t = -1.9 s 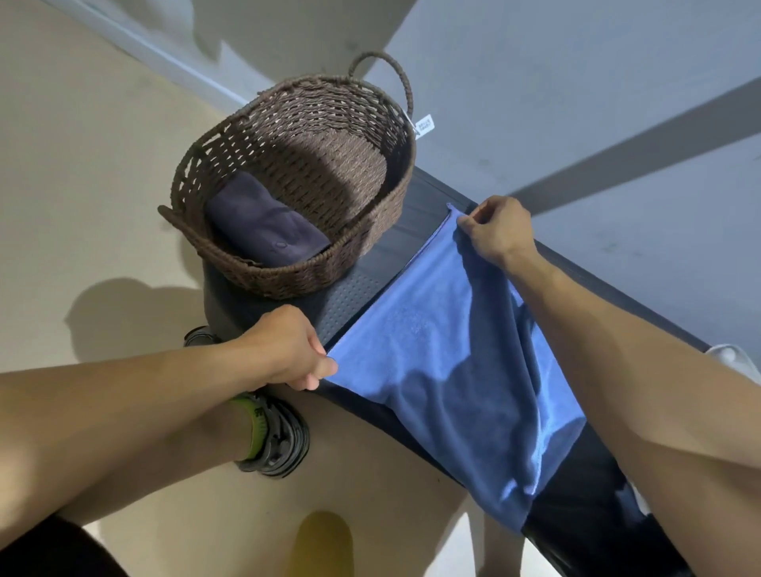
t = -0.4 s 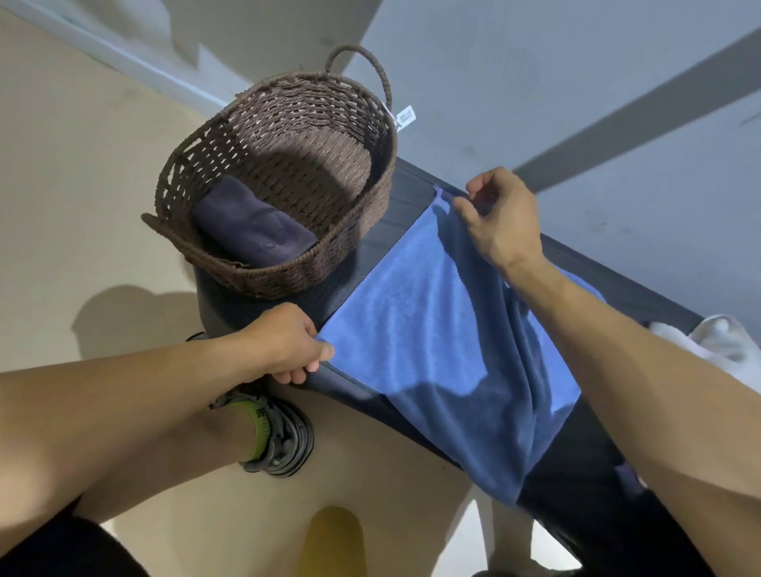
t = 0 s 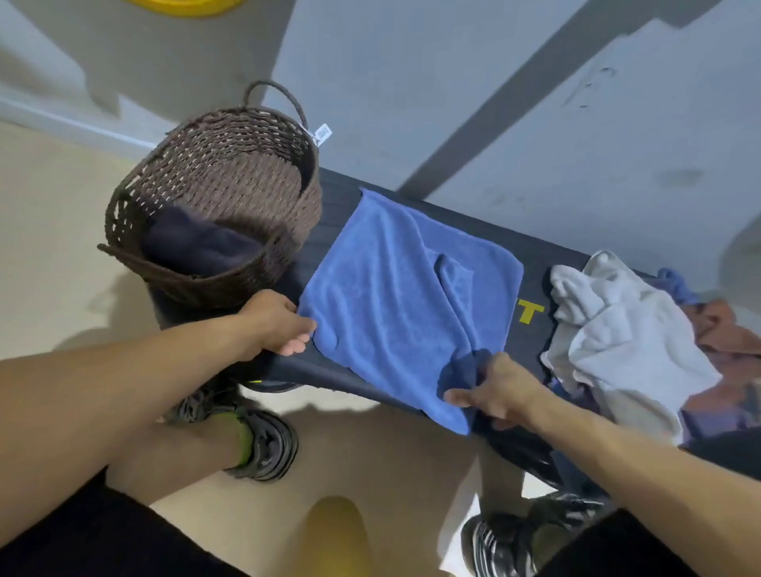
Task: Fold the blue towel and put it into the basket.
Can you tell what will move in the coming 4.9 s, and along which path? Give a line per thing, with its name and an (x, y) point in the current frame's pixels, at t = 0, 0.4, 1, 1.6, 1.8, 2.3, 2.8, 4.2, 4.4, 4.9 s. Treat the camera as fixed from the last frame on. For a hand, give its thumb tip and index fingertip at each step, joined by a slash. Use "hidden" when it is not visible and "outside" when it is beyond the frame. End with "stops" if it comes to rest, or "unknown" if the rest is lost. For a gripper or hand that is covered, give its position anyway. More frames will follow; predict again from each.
blue towel: (411, 302) (413, 304) (412, 324) (405, 321) (408, 321) (403, 324) (402, 323) (420, 317) (426, 306) (428, 302)
left hand: (307, 329)/(305, 332) (306, 327)/(298, 331) (358, 327)/(357, 302) (377, 265)/(385, 223) (376, 267)/(383, 226) (382, 229)/(382, 218) (377, 214)/(374, 212) (388, 210)/(382, 214) (392, 191)/(390, 196) (395, 191)/(380, 205)
right hand: (445, 403)/(478, 384) (471, 384)/(479, 402) (485, 339)/(492, 345) (455, 291)/(464, 295) (516, 267)/(523, 274) (508, 273)/(513, 268) (496, 278)/(505, 277) (520, 254)/(524, 262) (534, 249)/(534, 270) (536, 245)/(542, 273)

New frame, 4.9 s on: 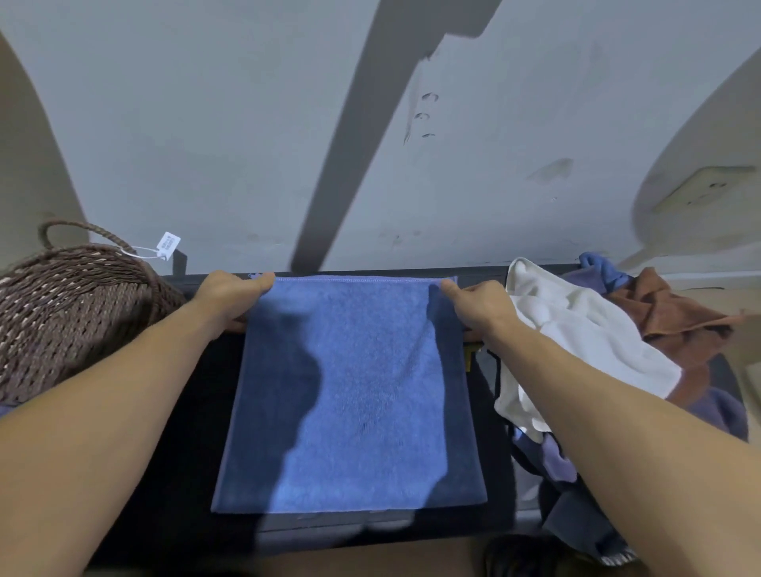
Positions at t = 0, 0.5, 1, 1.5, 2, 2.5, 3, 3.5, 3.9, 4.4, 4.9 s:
blue towel: (353, 387) (354, 392) (359, 408) (365, 415) (366, 395) (367, 406) (368, 457) (365, 436) (362, 427) stops
left hand: (273, 276)/(263, 296) (262, 434)/(236, 439) (230, 484)/(197, 506) (235, 421)/(232, 433) (254, 445)/(248, 443) (239, 385)/(256, 403) (273, 477)/(267, 495) (264, 432)/(255, 452) (253, 410)/(246, 418) (245, 386)/(248, 395) (247, 398)/(227, 434)
right hand: (444, 279)/(461, 308) (440, 455)/(469, 459) (464, 476)/(498, 481) (479, 431)/(494, 445) (462, 445)/(469, 435) (504, 404)/(487, 413) (465, 458)/(471, 463) (466, 422)/(472, 428) (470, 387)/(470, 396) (477, 377)/(477, 392) (472, 426)/(489, 436)

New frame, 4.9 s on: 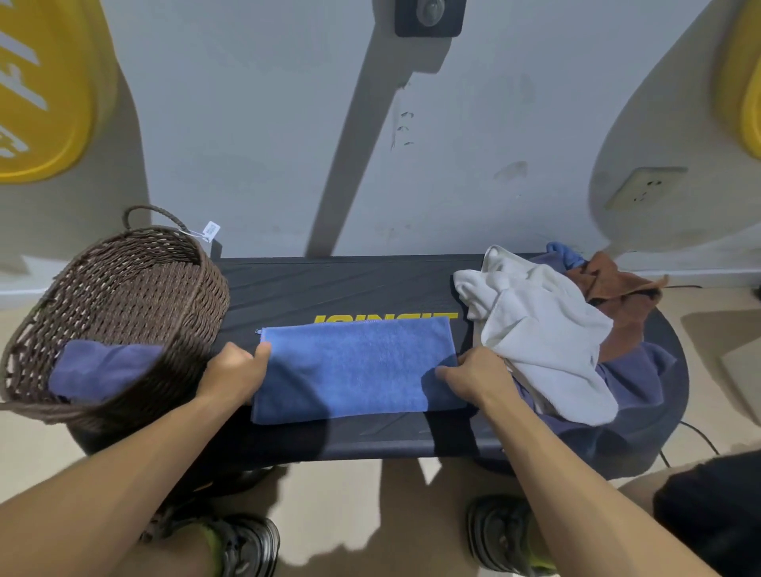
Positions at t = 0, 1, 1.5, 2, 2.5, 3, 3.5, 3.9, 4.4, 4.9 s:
blue towel: (357, 369) (354, 385) (348, 381) (349, 382) (373, 384) (345, 388) (327, 385) (328, 388) (348, 366) (379, 403)
left hand: (267, 344)/(249, 374) (346, 371)/(337, 355) (373, 400)/(371, 376) (372, 396)/(371, 371) (408, 374)/(407, 351) (335, 359)/(335, 373) (293, 371)/(287, 380) (317, 396)/(286, 397) (341, 374)/(329, 341) (343, 346)/(342, 336)
right hand: (444, 370)/(459, 379) (443, 381)/(462, 406) (430, 386)/(445, 389) (424, 363)/(437, 373) (465, 350)/(473, 353) (370, 370)/(367, 357) (338, 409)/(340, 372) (336, 411)/(335, 378) (373, 372)/(363, 291) (402, 372)/(414, 375)

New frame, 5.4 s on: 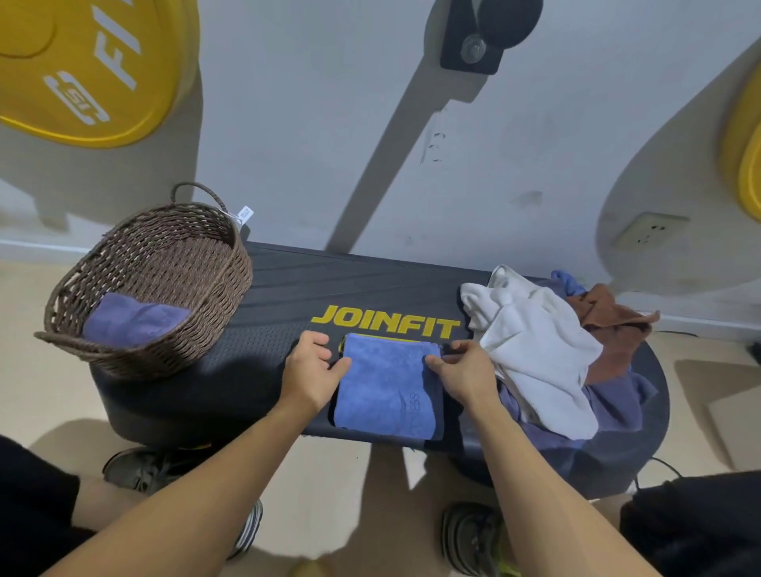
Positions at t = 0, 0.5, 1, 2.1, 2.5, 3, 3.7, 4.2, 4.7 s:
blue towel: (389, 387) (393, 383) (392, 377) (379, 376) (365, 374) (365, 371) (393, 338) (252, 275) (164, 255)
left hand: (347, 361)/(329, 345) (371, 440)/(373, 390) (367, 390)/(360, 386) (353, 347)/(334, 357) (355, 345)/(327, 364) (366, 341)/(351, 357) (405, 307)/(409, 292) (249, 214)/(261, 236) (147, 227)/(149, 222)
right hand: (426, 358)/(448, 349) (399, 426)/(405, 392) (417, 411)/(417, 397) (416, 347)/(419, 350) (386, 385)/(381, 354) (386, 384)/(384, 355) (361, 350)/(383, 339) (239, 255)/(289, 281) (171, 248)/(194, 244)

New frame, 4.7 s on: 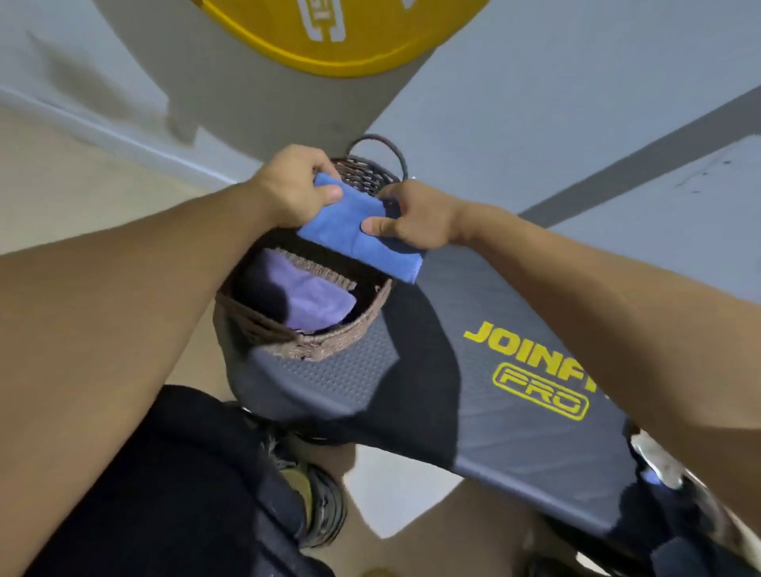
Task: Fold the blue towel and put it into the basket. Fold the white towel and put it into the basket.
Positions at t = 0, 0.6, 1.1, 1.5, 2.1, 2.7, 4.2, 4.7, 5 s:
blue towel: (357, 231) (329, 259) (343, 257) stops
white towel: (658, 458) (658, 458) (658, 458) (658, 458) (650, 425) (578, 366) (562, 359) (510, 323) (496, 313)
left hand: (335, 187)/(334, 180) (312, 223)/(310, 218) (391, 188)/(387, 196) (711, 364)/(696, 363) (753, 468)/(741, 452) (670, 337)/(646, 335) (697, 372)/(681, 328) (675, 264)/(619, 276) (588, 253)/(535, 257)
right hand: (363, 223)/(388, 224) (337, 262)/(336, 257) (426, 238)/(426, 232) outside outside/(749, 463) (742, 388)/(759, 400) (681, 330)/(651, 354) (657, 373)/(685, 372) (679, 351)/(698, 362)

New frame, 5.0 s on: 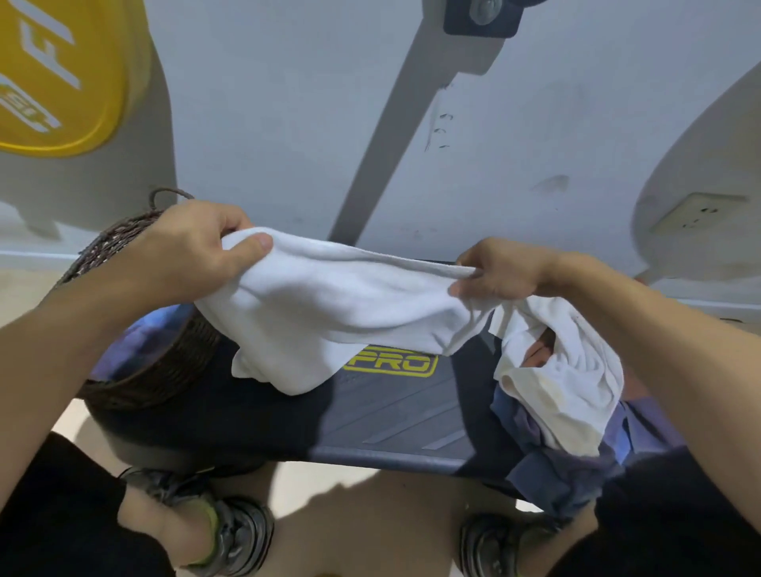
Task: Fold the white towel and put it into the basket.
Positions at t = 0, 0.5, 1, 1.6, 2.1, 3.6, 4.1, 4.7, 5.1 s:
white towel: (333, 305) (359, 341) (346, 316) (391, 313) (407, 335) (382, 350) (376, 335) (372, 334) (369, 328)
left hand: (271, 239)/(251, 255) (385, 334)/(376, 260) (371, 260)/(370, 274) (343, 274)/(366, 263) (336, 256)/(341, 277) (380, 369)/(374, 367) (340, 350)/(317, 361) (362, 341)/(343, 369) (355, 318)/(360, 317)
right hand: (450, 290)/(468, 294) (407, 292)/(396, 278) (393, 351)/(376, 316) (493, 309)/(486, 313) (507, 313)/(510, 302) (467, 341)/(458, 337) (440, 327)/(440, 321) (377, 347)/(376, 336) (365, 319)/(370, 303)

